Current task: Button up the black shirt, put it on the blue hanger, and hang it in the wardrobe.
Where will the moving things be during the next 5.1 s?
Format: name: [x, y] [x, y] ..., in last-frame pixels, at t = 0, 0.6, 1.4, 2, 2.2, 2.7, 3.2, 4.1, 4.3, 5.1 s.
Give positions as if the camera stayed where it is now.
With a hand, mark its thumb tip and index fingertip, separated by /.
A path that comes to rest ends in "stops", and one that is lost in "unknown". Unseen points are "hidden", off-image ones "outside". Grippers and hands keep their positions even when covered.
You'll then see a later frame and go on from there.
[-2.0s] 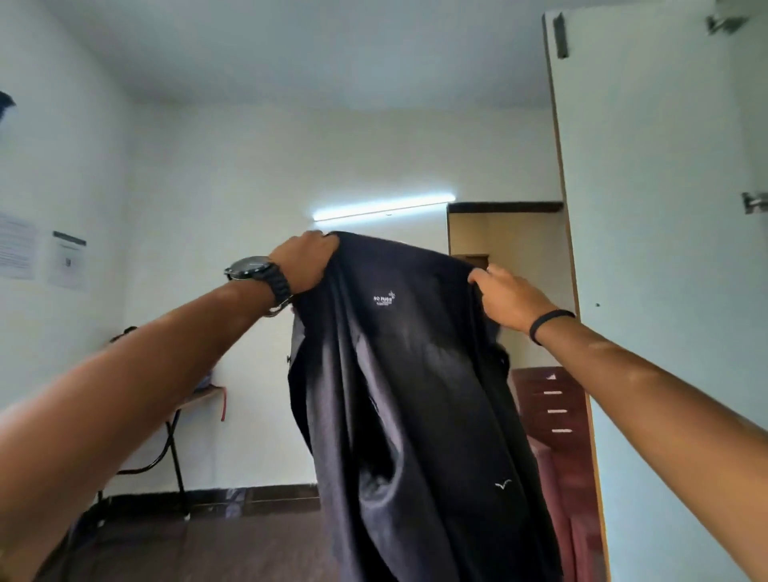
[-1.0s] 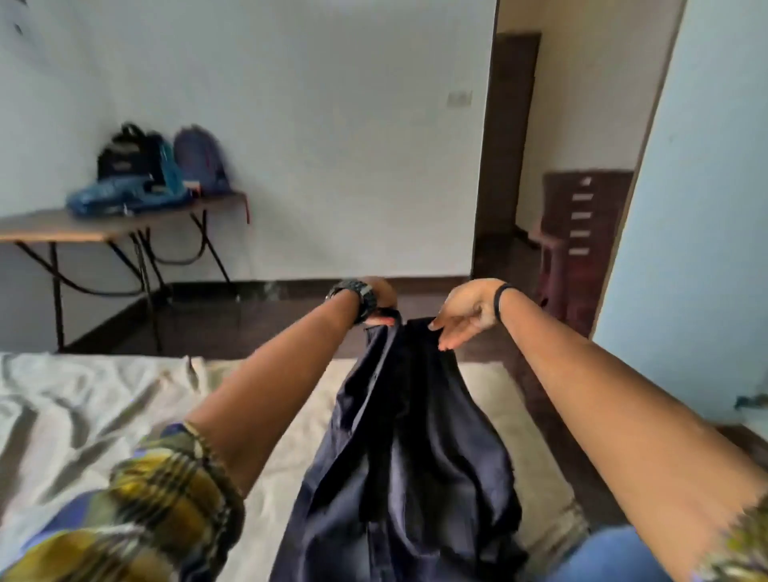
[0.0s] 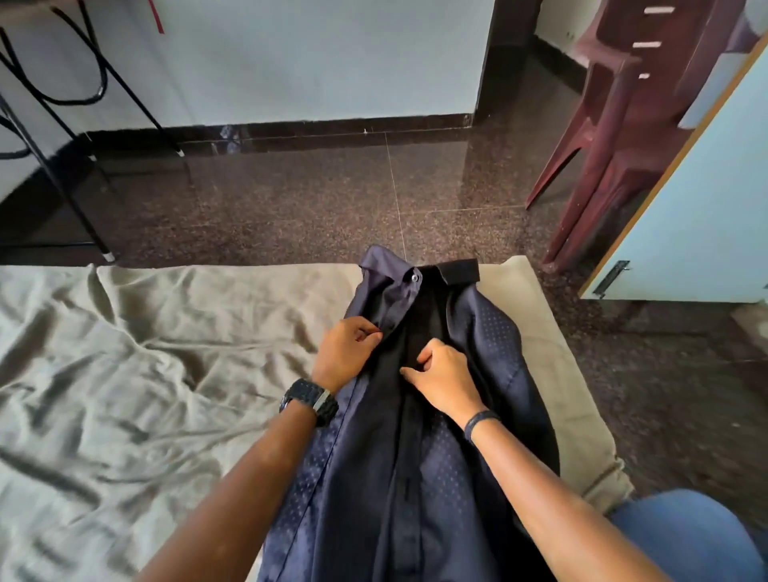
black button-up shirt: [408, 438] [406, 456] [415, 467] [415, 463] [416, 456] [419, 459] [421, 460] [431, 459] [434, 459] [421, 459]
left hand: [376, 336]/[377, 334] [362, 367]/[372, 366] [411, 408]/[417, 408] [410, 358]/[413, 362] [416, 363]/[416, 364] [422, 379]/[422, 380] [422, 386]/[427, 389] [422, 389]/[427, 374] [431, 398]/[429, 375] [417, 382]/[424, 377]
right hand: [401, 370]/[419, 363] [415, 379]/[426, 370] [442, 380]/[440, 380] [427, 366]/[423, 361] [428, 376]/[427, 366] [439, 381]/[435, 374] [433, 386]/[428, 382] [437, 388]/[428, 386] [433, 389]/[427, 387] [425, 377]/[425, 381]

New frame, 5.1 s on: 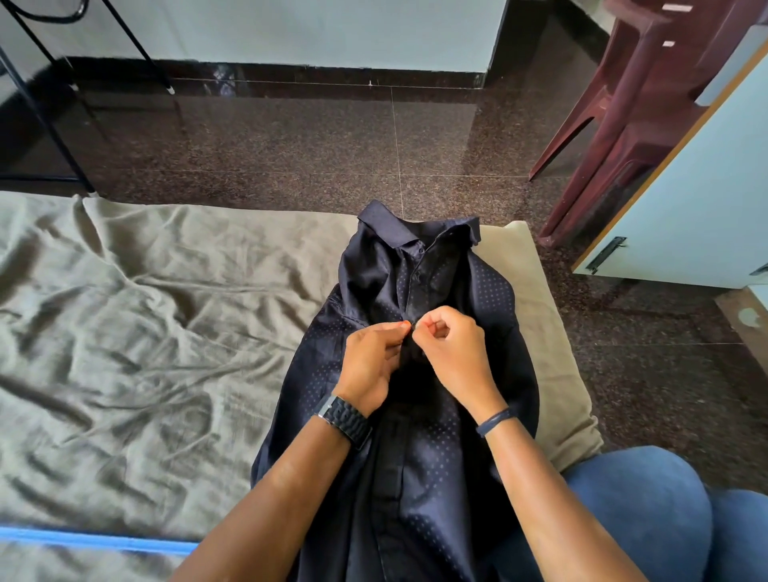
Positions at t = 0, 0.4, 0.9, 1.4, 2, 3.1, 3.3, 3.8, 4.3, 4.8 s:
black button-up shirt: [408, 402] [396, 414] [401, 427] [400, 436] [399, 436] [403, 440] [401, 443] [402, 443] [404, 444] [400, 427]
left hand: [409, 330]/[417, 326] [373, 359]/[386, 356] [386, 411]/[412, 374] [408, 389]/[411, 381] [367, 364]/[364, 363] [409, 376]/[411, 382] [402, 380]/[413, 389] [403, 383]/[415, 391] [409, 381]/[420, 385] [376, 431]/[372, 429]
right hand: [418, 327]/[418, 330] [403, 364]/[405, 361] [415, 415]/[414, 402] [418, 411]/[412, 406] [436, 406]/[435, 405] [424, 383]/[421, 374] [418, 388]/[415, 374] [417, 385]/[410, 389] [418, 384]/[413, 388] [385, 441]/[421, 428]

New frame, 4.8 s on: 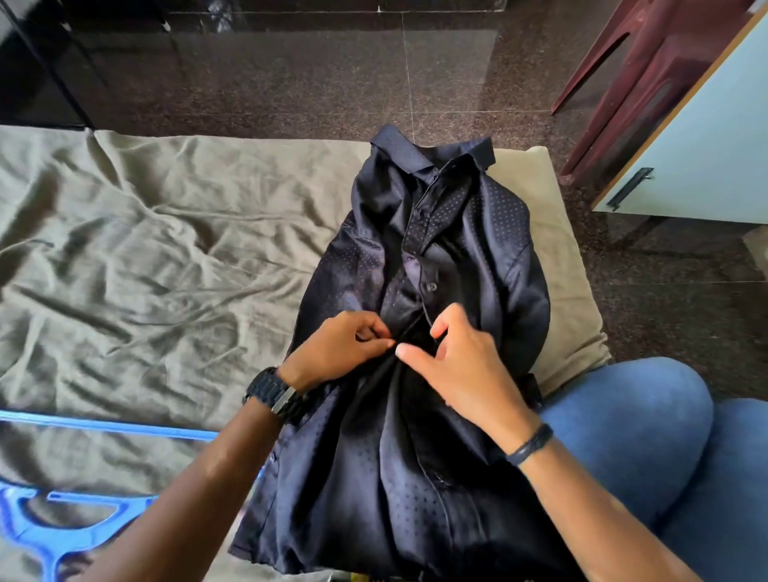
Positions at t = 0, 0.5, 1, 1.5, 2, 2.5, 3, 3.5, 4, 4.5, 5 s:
black button-up shirt: [414, 336] [415, 344] [413, 344] [412, 355] [417, 367] [415, 370] [409, 365] [414, 362] stops
left hand: [391, 342]/[388, 341] [410, 356]/[392, 335] [396, 374]/[400, 344] [364, 430]/[380, 411] [371, 433]/[372, 429] [367, 442]/[371, 429] [376, 426]/[371, 426] [389, 427]/[399, 433] [395, 431]/[406, 436] [405, 423]/[412, 432] [404, 441]/[389, 440]
right hand: [400, 344]/[434, 333] [431, 362]/[434, 339] [417, 356]/[435, 374] [408, 432]/[414, 407] [446, 432]/[442, 436] [421, 430]/[413, 417] [394, 428]/[390, 422] [402, 431]/[396, 422] [411, 440]/[404, 439] [412, 436]/[413, 438] [414, 442]/[435, 429]

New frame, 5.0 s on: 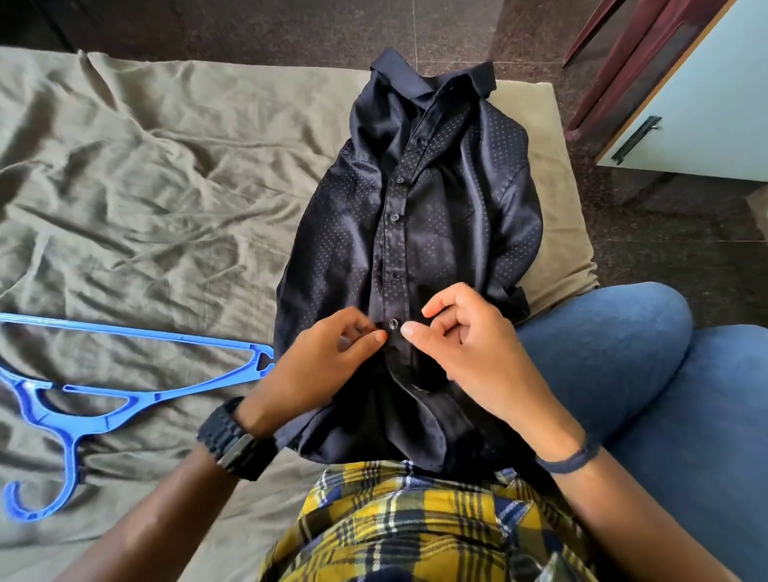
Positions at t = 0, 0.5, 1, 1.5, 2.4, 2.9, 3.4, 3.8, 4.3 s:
left hand: [393, 335]/[380, 338] [363, 428]/[368, 406] [386, 405]/[384, 398] [407, 388]/[417, 390] [418, 379]/[423, 377] [410, 369]/[404, 358] [407, 355]/[391, 349] [338, 378]/[340, 365] [159, 406]/[119, 374]
right hand: [403, 327]/[422, 319] [424, 399]/[435, 414] [423, 387]/[424, 393] [407, 386]/[416, 374] [408, 383]/[435, 350] [410, 375]/[441, 343] [418, 358]/[450, 345] [373, 367]/[379, 366] [220, 397]/[205, 350]

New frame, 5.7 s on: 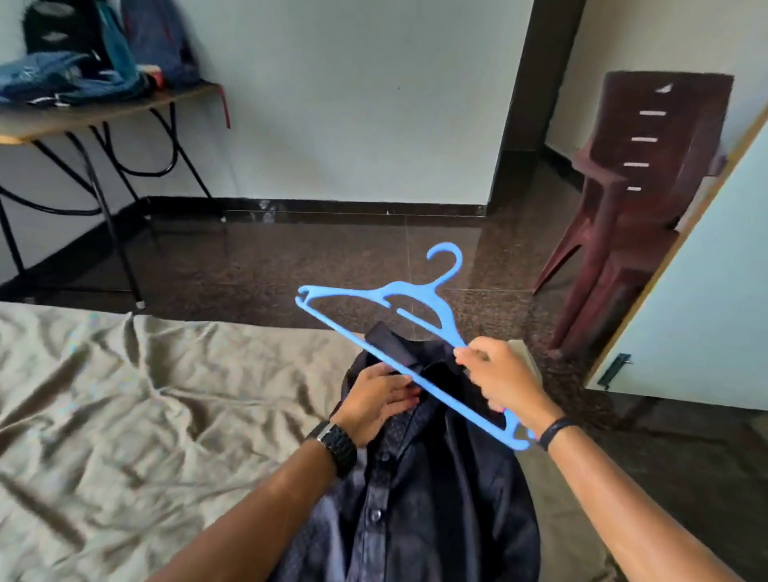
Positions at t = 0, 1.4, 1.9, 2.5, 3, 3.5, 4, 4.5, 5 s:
black button-up shirt: [420, 486] [391, 446] [363, 427] [336, 429] [335, 442] [330, 458] [331, 453] [370, 421] [366, 412]
blue plastic hanger: [414, 322] [463, 308] [474, 274] [435, 280] [403, 274] [375, 262] [354, 250] [392, 234] [386, 233]
left hand: [408, 384]/[411, 374] [370, 280]/[367, 287] [403, 268]/[418, 273] [409, 266]/[401, 265] [379, 259]/[384, 245] [352, 257]/[348, 245] [334, 242]/[325, 236] [370, 234]/[362, 218] [352, 216]/[353, 203]
right hand: [458, 348]/[466, 368] [521, 306]/[525, 320] [543, 277]/[542, 294] [497, 295]/[497, 312] [514, 301]/[507, 281] [415, 378]/[385, 358] [442, 347]/[437, 342] [505, 291]/[497, 286] [554, 272]/[539, 272]

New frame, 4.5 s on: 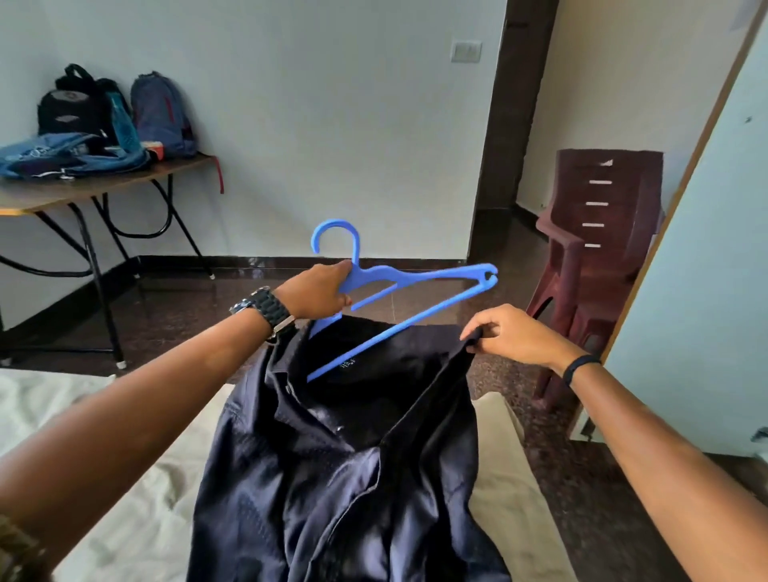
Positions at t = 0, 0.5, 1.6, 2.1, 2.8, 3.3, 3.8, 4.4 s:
black button-up shirt: [348, 480] [343, 470] [380, 419] [407, 352] [491, 293] [460, 244] [460, 216] [461, 214]
blue plastic hanger: [366, 300] [361, 300] [401, 265] [429, 146] outside outside outside outside
left hand: [348, 300]/[340, 285] [331, 285]/[333, 273] [386, 246]/[387, 234] [407, 121]/[398, 107] outside outside outside outside
right hand: [470, 348]/[462, 344] [512, 330]/[500, 330] [462, 241]/[458, 213] [499, 159]/[526, 160] outside outside outside outside

